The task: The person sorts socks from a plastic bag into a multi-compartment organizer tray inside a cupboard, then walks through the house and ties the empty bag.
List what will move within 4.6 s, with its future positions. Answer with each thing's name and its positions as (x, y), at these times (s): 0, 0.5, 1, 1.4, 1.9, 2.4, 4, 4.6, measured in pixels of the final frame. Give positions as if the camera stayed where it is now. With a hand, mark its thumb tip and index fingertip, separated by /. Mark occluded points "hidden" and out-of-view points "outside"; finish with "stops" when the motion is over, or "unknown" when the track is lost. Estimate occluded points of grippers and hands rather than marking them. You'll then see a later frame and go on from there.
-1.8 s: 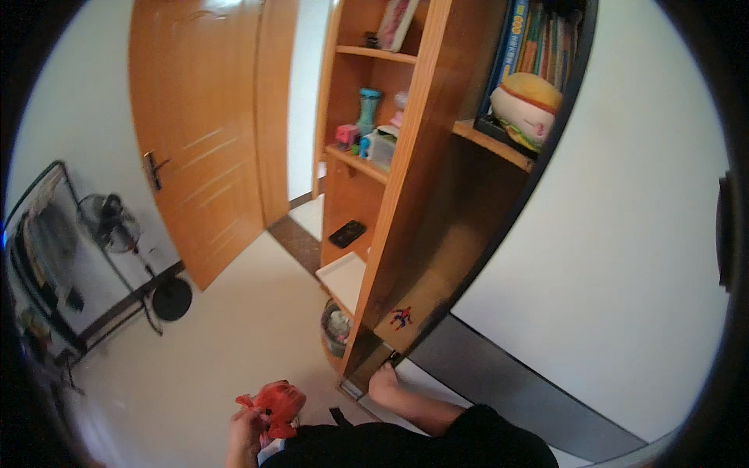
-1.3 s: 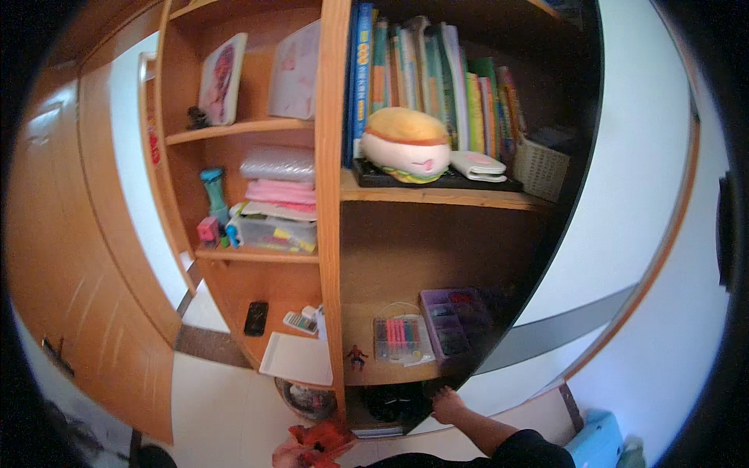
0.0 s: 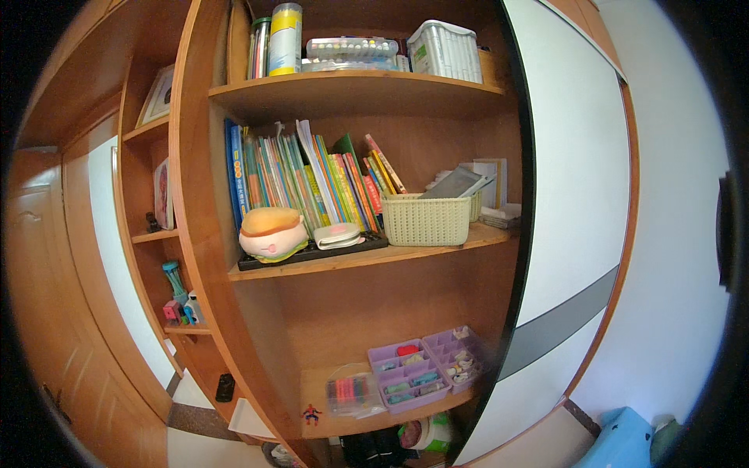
cream woven basket with mesh pouches: (427, 219) (427, 219) (427, 219) (427, 219) (427, 219) (427, 219) (435, 208) (446, 190)
left hand: outside outside outside outside (339, 466)/outside (337, 467)/outside (441, 243)/(433, 231) (454, 183)/(432, 169)

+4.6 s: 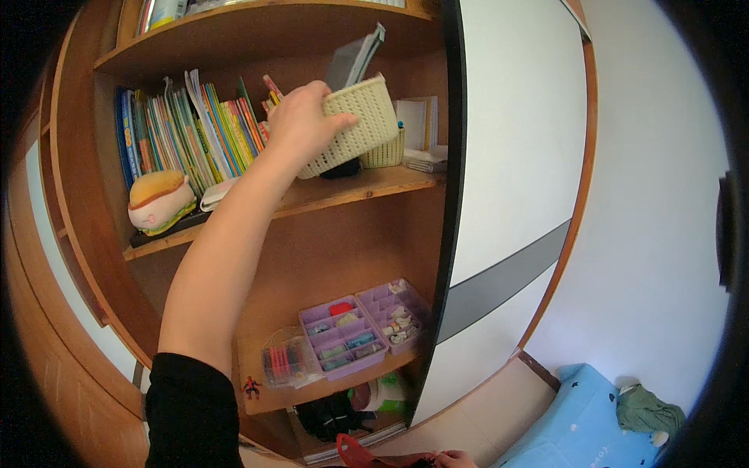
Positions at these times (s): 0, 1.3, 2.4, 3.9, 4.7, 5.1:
red plastic bag: (380, 456) (378, 464) outside (121, 423) (104, 382) (125, 382)
cream woven basket with mesh pouches: (345, 129) (321, 167) (321, 167) hidden hidden hidden
left hand: (353, 120)/(326, 106) (387, 219)/(388, 200) outside (114, 427)/(118, 433) (112, 382)/(116, 384) (108, 372)/(109, 374)
right hand: (438, 454)/(437, 461) (435, 452)/(435, 463) outside (115, 413)/(127, 422) (95, 363)/(101, 365) (99, 290)/(97, 281)

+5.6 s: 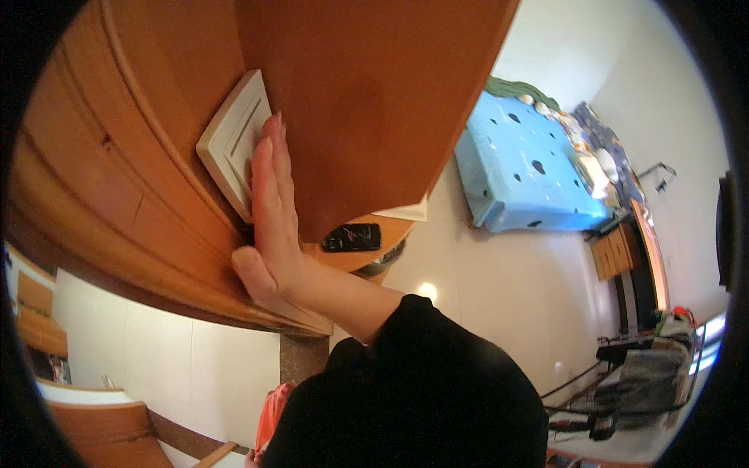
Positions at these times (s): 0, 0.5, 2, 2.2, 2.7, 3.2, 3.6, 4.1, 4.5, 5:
red plastic bag: (273, 415) (251, 403) (246, 411) (218, 407) (171, 404) (135, 367) (121, 312) (97, 236) (87, 201) (75, 180)
black smartphone: (351, 238) (351, 238) hidden hidden hidden (219, 303) (191, 205) hidden hidden hidden
left hand: (244, 437)/(254, 433) (217, 433)/(226, 430) (230, 429)/(229, 427) (206, 424)/(206, 425) (158, 410)/(158, 411) (118, 380)/(121, 380) (107, 319)/(110, 319) (89, 251)/(88, 249) (81, 201)/(82, 201) (69, 180)/(70, 178)
right hand: (232, 249)/(265, 137) (240, 217)/(283, 123) (397, 250)/(403, 234) (410, 281)/(421, 268) (323, 357)/(338, 352) (202, 318)/(228, 301) (174, 221)/(190, 201) (184, 190)/(196, 181) (167, 179)/(174, 176) (79, 180)/(79, 178)

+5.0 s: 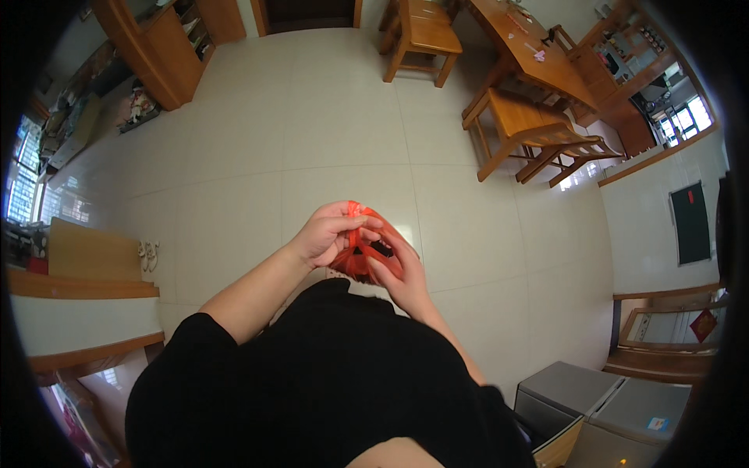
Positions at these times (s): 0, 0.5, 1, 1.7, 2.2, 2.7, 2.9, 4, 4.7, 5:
red plastic bag: (372, 249) (360, 172) (321, 132) (283, 75) (267, 68) (225, 96) (218, 103) (216, 79) (215, 81) (202, 104)
left hand: (360, 216)/(371, 215) (285, 100)/(296, 94) (290, 39)/(305, 45) outside outside (206, 28)/(207, 30) (193, 26)/(194, 27) (167, 16)/(170, 21) (161, 18)/(163, 20) (164, 35)/(167, 38)
right hand: (379, 260)/(387, 238) (415, 95)/(401, 91) (298, 51)/(297, 54) (282, 6)/(288, 7) outside/(242, 7) (207, 25)/(206, 26) (194, 17)/(202, 18) outside (185, 2)/outside (193, 13)/(195, 9)

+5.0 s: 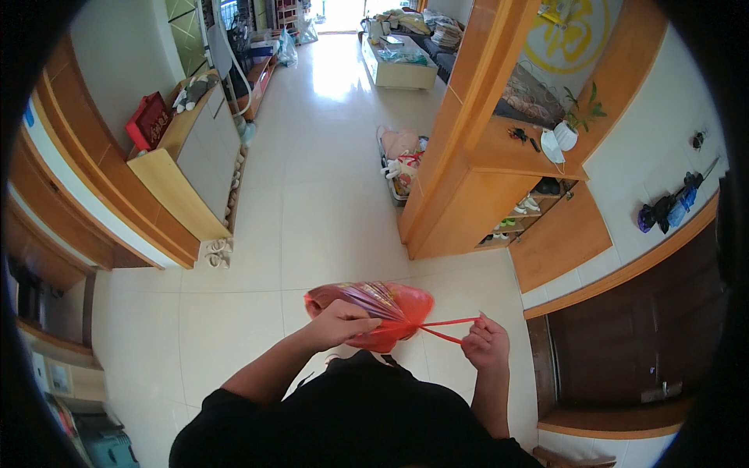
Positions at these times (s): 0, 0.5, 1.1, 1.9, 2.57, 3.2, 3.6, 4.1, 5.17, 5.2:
red plastic bag: (374, 311) (418, 350) (374, 328) (404, 339) (486, 330) (522, 329) stops
left hand: (376, 322)/(367, 334) (396, 360)/(401, 363) (419, 321)/(421, 341) (410, 334)/(406, 333) (395, 327)/(387, 330) (387, 333)/(378, 336) (358, 384)/(352, 390) (325, 437)/(324, 444) (359, 398)/(365, 396) (358, 399)/(364, 396)
right hand: (484, 314)/(488, 325) (466, 331)/(460, 328) (405, 356)/(400, 346) (487, 349)/(488, 349) (513, 334)/(513, 332) (530, 340)/(529, 341) (467, 341)/(465, 343) (432, 284)/(431, 287) (202, 324)/(205, 324) (200, 340)/(203, 339)

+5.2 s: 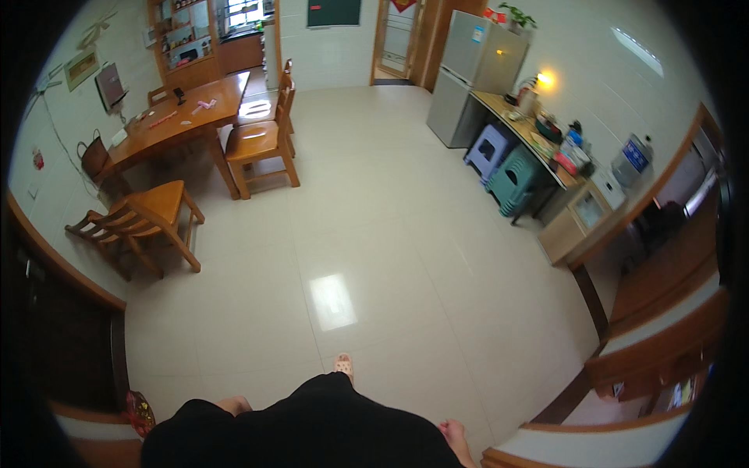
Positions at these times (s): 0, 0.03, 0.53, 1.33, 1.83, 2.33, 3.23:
left hand: (250, 406)/(249, 405) (253, 405)/(250, 404) (379, 109)/(385, 111) (368, 11)/(370, 5) (342, 9)/(343, 4) (317, 10)/(318, 6) (250, 83)/(246, 88)
right hand: (448, 422)/(445, 423) (442, 409)/(441, 409) (450, 349)/(450, 354) (440, 191)/(440, 194) (414, 138)/(415, 140) (373, 99)/(374, 102) (273, 77)/(274, 79)

